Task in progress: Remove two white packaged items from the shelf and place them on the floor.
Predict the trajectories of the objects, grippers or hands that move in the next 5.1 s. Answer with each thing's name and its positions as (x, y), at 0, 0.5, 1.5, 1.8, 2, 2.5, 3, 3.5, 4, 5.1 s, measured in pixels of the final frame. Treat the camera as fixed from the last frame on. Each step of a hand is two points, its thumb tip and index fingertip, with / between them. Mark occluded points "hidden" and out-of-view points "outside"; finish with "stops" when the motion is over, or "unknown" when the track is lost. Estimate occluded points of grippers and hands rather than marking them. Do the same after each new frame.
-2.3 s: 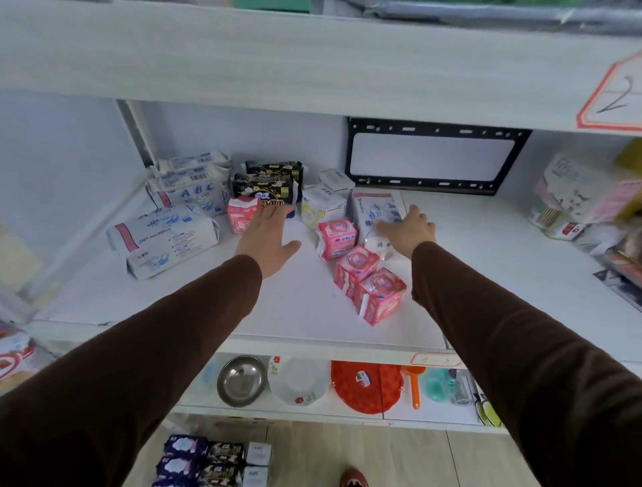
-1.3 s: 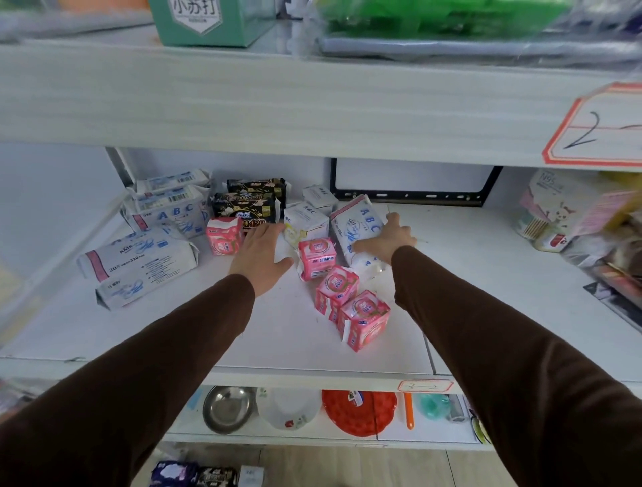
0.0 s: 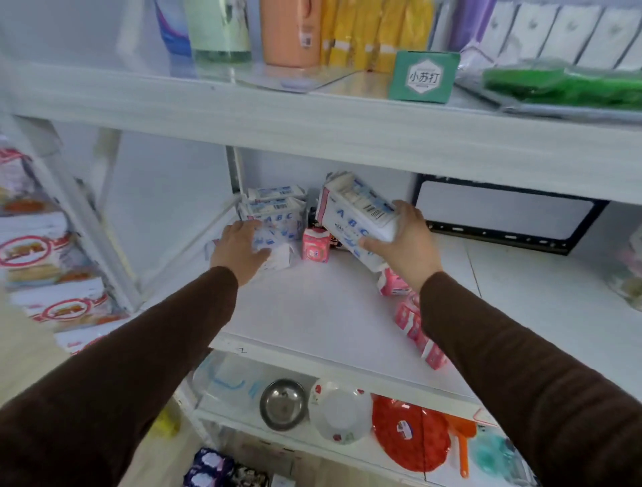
large white and blue ABC pack: (356, 218) (332, 245) (337, 288) (338, 305) (342, 339) outside outside outside outside outside
large white and blue ABC pack: (269, 249) (253, 256) (263, 273) (250, 282) (242, 304) (204, 486) outside outside outside outside
left hand: (267, 248)/(258, 224) (237, 257)/(214, 244) (253, 288)/(232, 255) (238, 300)/(216, 263) (225, 331)/(202, 289) outside/(160, 462) outside outside outside outside
right hand: (362, 242)/(391, 206) (334, 265)/(365, 229) (339, 308)/(367, 267) (342, 332)/(375, 281) (342, 377)/(380, 319) outside outside outside outside outside

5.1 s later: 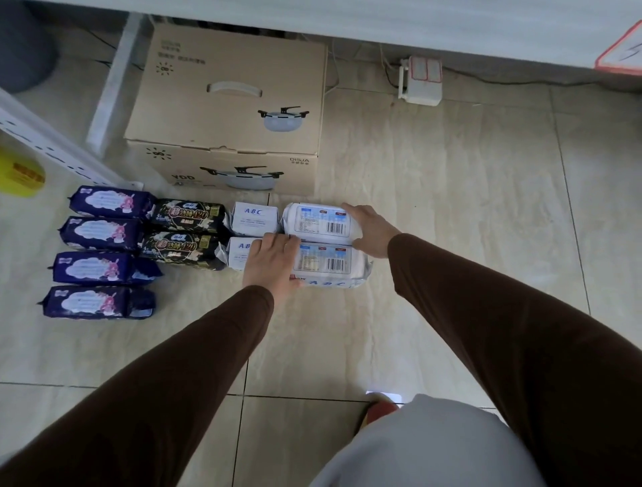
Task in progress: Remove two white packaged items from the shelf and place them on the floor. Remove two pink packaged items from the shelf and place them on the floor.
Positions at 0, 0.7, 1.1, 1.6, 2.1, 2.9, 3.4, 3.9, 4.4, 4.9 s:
left hand: (305, 283)/(294, 244) (275, 272)/(259, 206) unknown
right hand: (354, 244)/(346, 205) (378, 264)/(357, 211) unknown

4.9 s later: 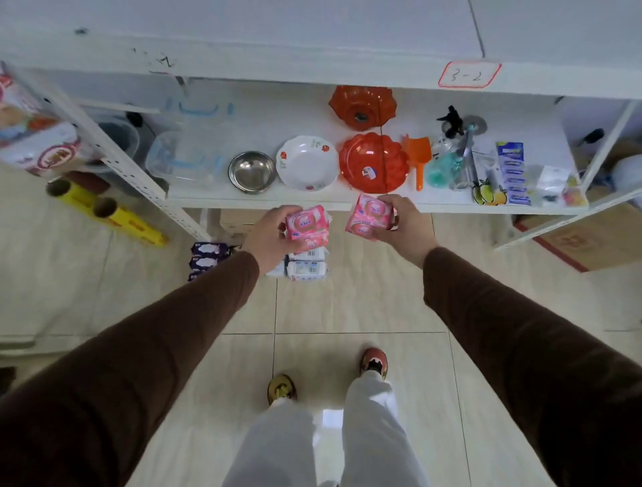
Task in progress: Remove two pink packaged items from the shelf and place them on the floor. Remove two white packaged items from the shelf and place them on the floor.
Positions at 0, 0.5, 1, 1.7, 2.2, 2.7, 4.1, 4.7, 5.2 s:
small pink pack: (307, 227) (339, 282) (340, 275) (339, 266) stops
small pink pack: (370, 217) (367, 253) (350, 255) (338, 252) stops
left hand: (306, 248)/(301, 213) (341, 294)/(335, 277) (340, 281)/(336, 272) (331, 271)/(332, 262) (335, 271)/(331, 261) (331, 270)/(326, 257) (226, 44)/outside outside outside
right hand: (367, 232)/(379, 204) (368, 263)/(371, 245) (354, 262)/(355, 252) (342, 257)/(341, 248) (342, 256)/(341, 248) (349, 264)/(348, 253) (289, 30)/outside outside outside

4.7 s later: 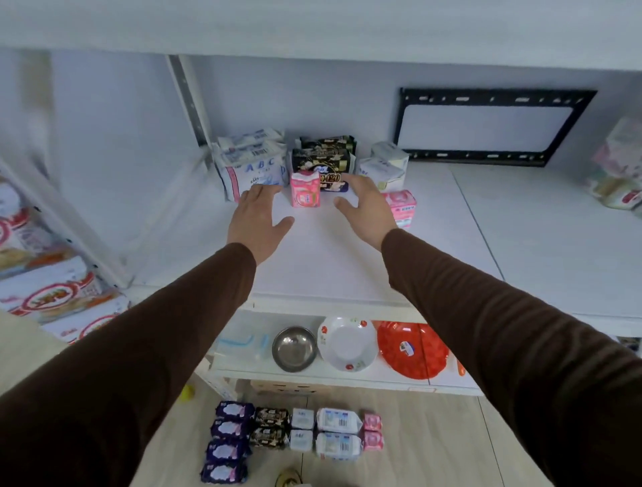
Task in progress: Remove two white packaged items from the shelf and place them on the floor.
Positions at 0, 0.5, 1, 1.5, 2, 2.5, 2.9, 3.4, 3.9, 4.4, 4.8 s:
large white and blue ABC pack: (253, 171) (253, 171) (249, 172) (241, 191) (252, 208) (296, 246) (317, 341) (256, 474) outside outside outside
large white and blue ABC pack: (249, 141) (249, 141) (252, 138) (252, 147) (242, 163) (219, 205) (200, 307) (126, 459) outside outside outside
left hand: (290, 215)/(277, 188) (252, 173)/(242, 151) (241, 143)/(235, 128) (241, 154)/(239, 139) (237, 175)/(220, 148) (212, 217)/(196, 178) (185, 333)/(175, 272) outside/(104, 415) outside outside outside
right hand: (338, 200)/(344, 178) (306, 163)/(313, 149) (259, 171)/(259, 138) (253, 199)/(257, 165) (255, 223)/(264, 186) (302, 265)/(315, 219) (330, 373)/(337, 310) outside/(288, 431) outside outside outside

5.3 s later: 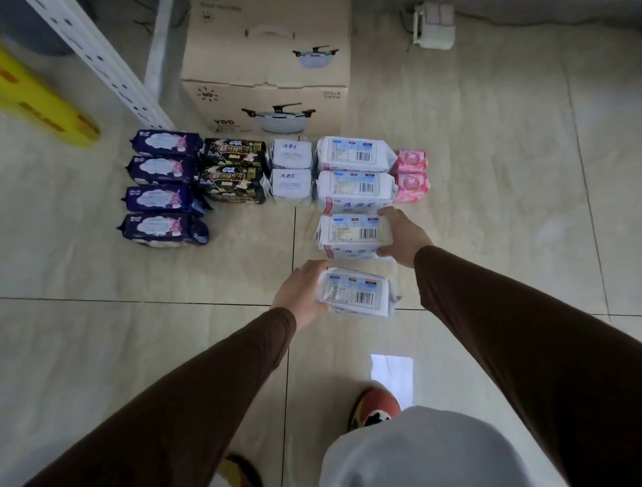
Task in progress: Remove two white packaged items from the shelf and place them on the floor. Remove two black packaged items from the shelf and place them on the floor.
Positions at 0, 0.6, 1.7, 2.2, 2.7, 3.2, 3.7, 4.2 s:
large white and blue ABC pack: (353, 235) (357, 225) (358, 221) (358, 221) (358, 221) (358, 221) (358, 221) hidden
large white and blue ABC pack: (356, 292) (358, 270) (363, 261) (363, 261) (363, 261) (363, 261) hidden hidden
left hand: (328, 306)/(331, 267) (343, 288)/(331, 247) (318, 271)/(294, 219) unknown
right hand: (379, 253)/(380, 214) (386, 242)/(384, 208) (389, 249)/(394, 202) unknown

